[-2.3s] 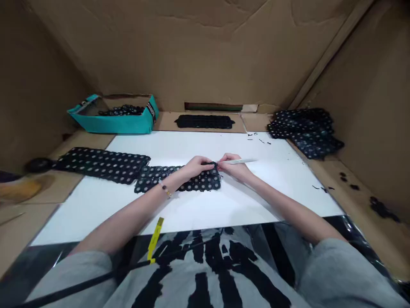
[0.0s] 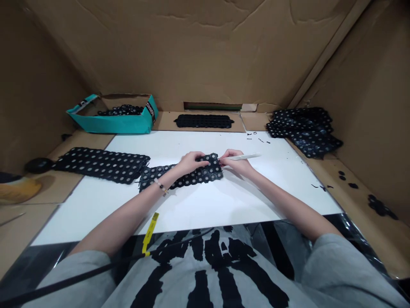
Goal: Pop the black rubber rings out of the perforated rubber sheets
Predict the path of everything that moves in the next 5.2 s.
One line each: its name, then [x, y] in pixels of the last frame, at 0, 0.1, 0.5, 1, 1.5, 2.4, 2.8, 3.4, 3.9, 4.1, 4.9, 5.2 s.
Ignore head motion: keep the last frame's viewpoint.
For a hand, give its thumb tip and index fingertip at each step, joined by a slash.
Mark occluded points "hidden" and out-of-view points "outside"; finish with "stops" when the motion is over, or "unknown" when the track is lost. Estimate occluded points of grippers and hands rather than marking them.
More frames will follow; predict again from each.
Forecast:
white pen-shaped tool: [242, 157] [242, 158] [236, 158] [231, 161] [237, 159] [232, 164] [236, 158] [232, 162] [233, 162] [229, 162] [234, 160] [231, 165]
left hand: [209, 163]/[207, 161] [209, 161]/[206, 162] [211, 164]/[209, 162] [212, 165]/[210, 167] [213, 171]/[211, 164] [212, 169]/[214, 156] [210, 165]/[208, 165] [210, 164]/[211, 166] [211, 165]/[210, 168] [210, 166]/[210, 169] [211, 172]/[211, 162] [211, 171]/[211, 160]
right hand: [221, 162]/[222, 162] [221, 162]/[225, 162] [217, 160]/[220, 161] [216, 162]/[217, 164] [218, 164]/[220, 165] [217, 165]/[218, 167] [218, 161]/[219, 162] [215, 165]/[216, 165] [216, 164]/[218, 165] [215, 164]/[216, 166] [218, 168]/[219, 168] [216, 168]/[218, 170]

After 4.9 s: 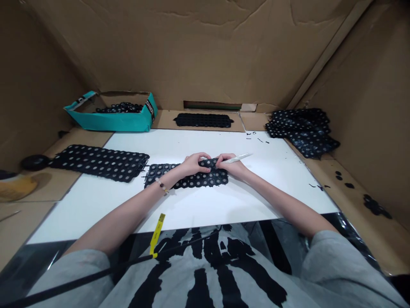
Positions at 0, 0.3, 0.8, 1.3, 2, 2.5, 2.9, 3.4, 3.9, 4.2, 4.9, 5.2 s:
black perforated rubber sheet: [186, 175] [186, 175] [186, 176] [192, 175] [194, 174] [194, 174] [194, 175] [193, 175] [193, 175] [192, 175] [199, 175] [200, 175]

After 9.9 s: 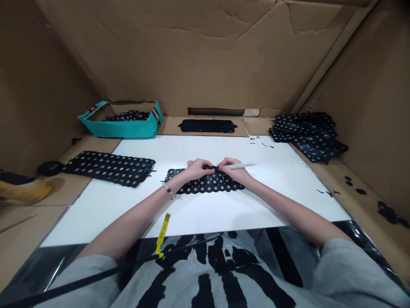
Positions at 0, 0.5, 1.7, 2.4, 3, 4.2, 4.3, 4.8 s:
black perforated rubber sheet: [205, 180] [203, 178] [203, 178] [202, 179] [210, 178] [210, 177] [210, 177] [215, 178]

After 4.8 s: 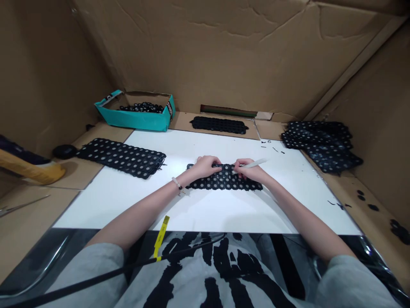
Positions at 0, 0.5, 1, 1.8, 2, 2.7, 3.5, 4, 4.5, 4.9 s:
white pen-shaped tool: [252, 164] [246, 167] [245, 169] stops

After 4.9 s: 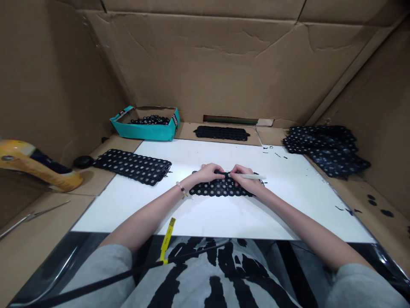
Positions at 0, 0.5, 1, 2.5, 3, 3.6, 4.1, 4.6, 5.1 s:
black perforated rubber sheet: [226, 184] [226, 184] [226, 184] [226, 183] [231, 182] [233, 184] [232, 184] [233, 183] [235, 183]
white pen-shaped tool: [248, 176] [248, 176] [248, 176] [249, 176] [254, 172] [250, 173] [250, 173] [249, 177] [254, 169]

